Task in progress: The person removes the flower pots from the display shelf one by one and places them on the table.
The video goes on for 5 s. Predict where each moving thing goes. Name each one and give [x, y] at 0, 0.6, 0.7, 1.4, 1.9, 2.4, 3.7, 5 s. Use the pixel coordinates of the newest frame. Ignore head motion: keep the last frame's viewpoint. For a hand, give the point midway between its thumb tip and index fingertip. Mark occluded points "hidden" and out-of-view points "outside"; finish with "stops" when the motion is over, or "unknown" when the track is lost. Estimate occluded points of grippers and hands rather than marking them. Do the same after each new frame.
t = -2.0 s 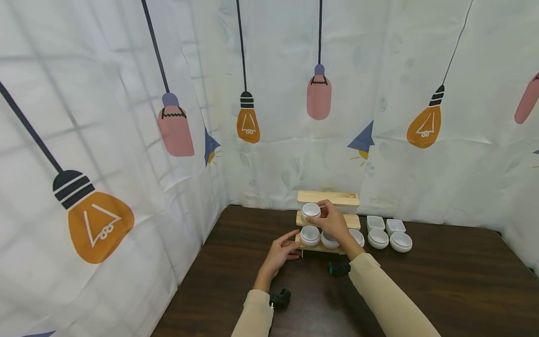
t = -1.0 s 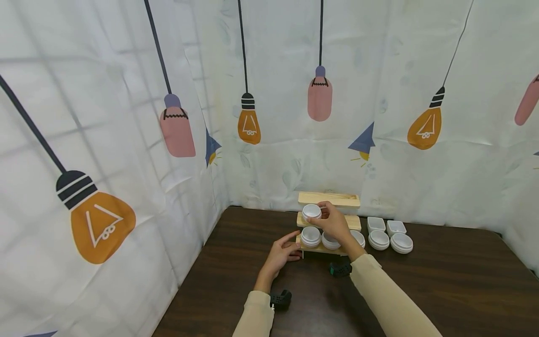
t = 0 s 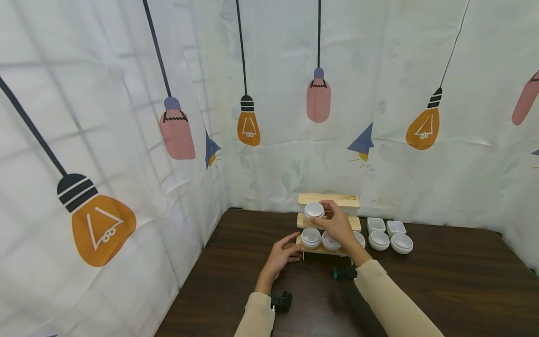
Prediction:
round white flower pot: [314, 212] [319, 210] [321, 211] [332, 216] [344, 221] [356, 225] [382, 237] [387, 246]
right hand: [307, 212] [312, 211] [313, 212] [325, 217] [337, 221] [350, 225] [379, 238] [383, 247]

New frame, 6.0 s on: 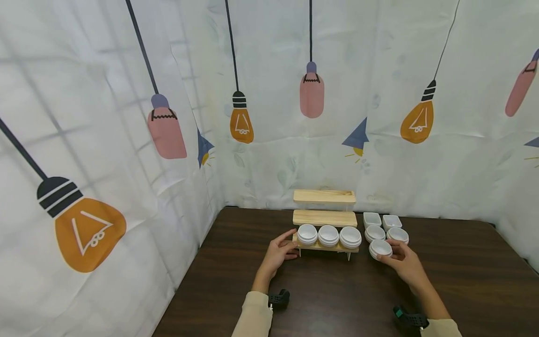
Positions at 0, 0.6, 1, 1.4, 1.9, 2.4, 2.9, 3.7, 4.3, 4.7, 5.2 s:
right hand: [376, 251] [375, 253] [375, 253] [375, 254] [375, 254] [375, 254] [376, 253] [383, 243] [366, 238] [355, 239] [346, 238]

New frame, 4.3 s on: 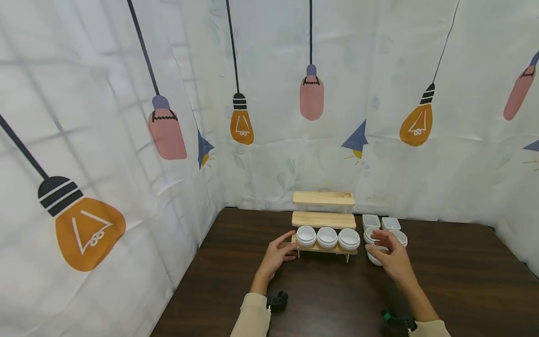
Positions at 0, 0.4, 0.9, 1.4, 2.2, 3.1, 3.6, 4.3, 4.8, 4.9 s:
round white flower pot: [349, 239] [349, 239] [349, 239] [349, 240] [352, 239] [361, 236] [363, 237] [369, 235] [379, 234] [380, 234]
right hand: [365, 240] [353, 241] [345, 240] [344, 241] [346, 240] [356, 237] [358, 237] [365, 236] [375, 234] [377, 234]

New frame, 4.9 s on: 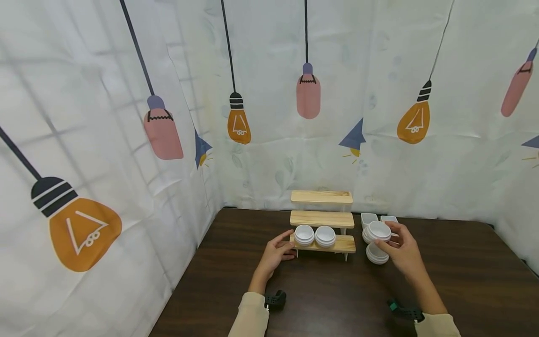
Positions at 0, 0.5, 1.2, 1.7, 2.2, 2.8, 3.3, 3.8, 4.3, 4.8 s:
round white flower pot: [378, 232] [385, 233] [392, 234] [399, 237] [403, 241] [403, 247] [402, 252] stops
right hand: [375, 232] [381, 233] [388, 236] [396, 238] [401, 243] [400, 249] [398, 254] stops

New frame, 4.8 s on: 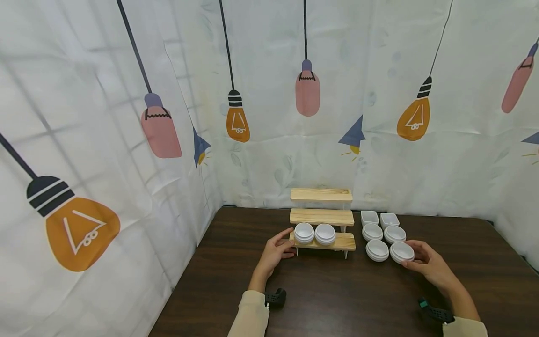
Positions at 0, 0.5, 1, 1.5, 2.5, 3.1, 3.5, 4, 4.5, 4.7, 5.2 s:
right hand: [399, 254] [400, 254] [399, 254] [399, 254] [402, 240] [373, 236] [351, 240] [335, 243] [328, 240] [325, 238] [320, 235]

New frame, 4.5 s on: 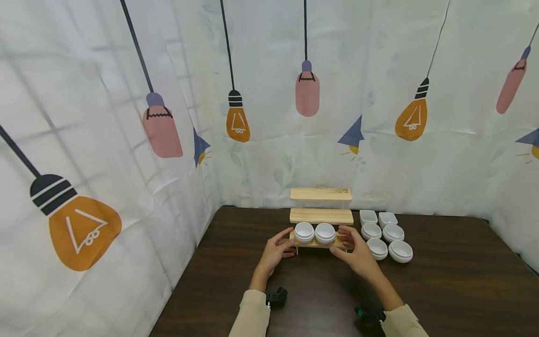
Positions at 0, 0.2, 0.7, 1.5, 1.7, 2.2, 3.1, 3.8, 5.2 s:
round white flower pot: [325, 233] [325, 233] [325, 234] [325, 233] [325, 233] [327, 234] [329, 234] [330, 234] [343, 241]
right hand: [328, 239] [325, 237] [320, 234] [318, 234] [319, 235] [319, 235] [321, 235] [324, 235] [336, 242]

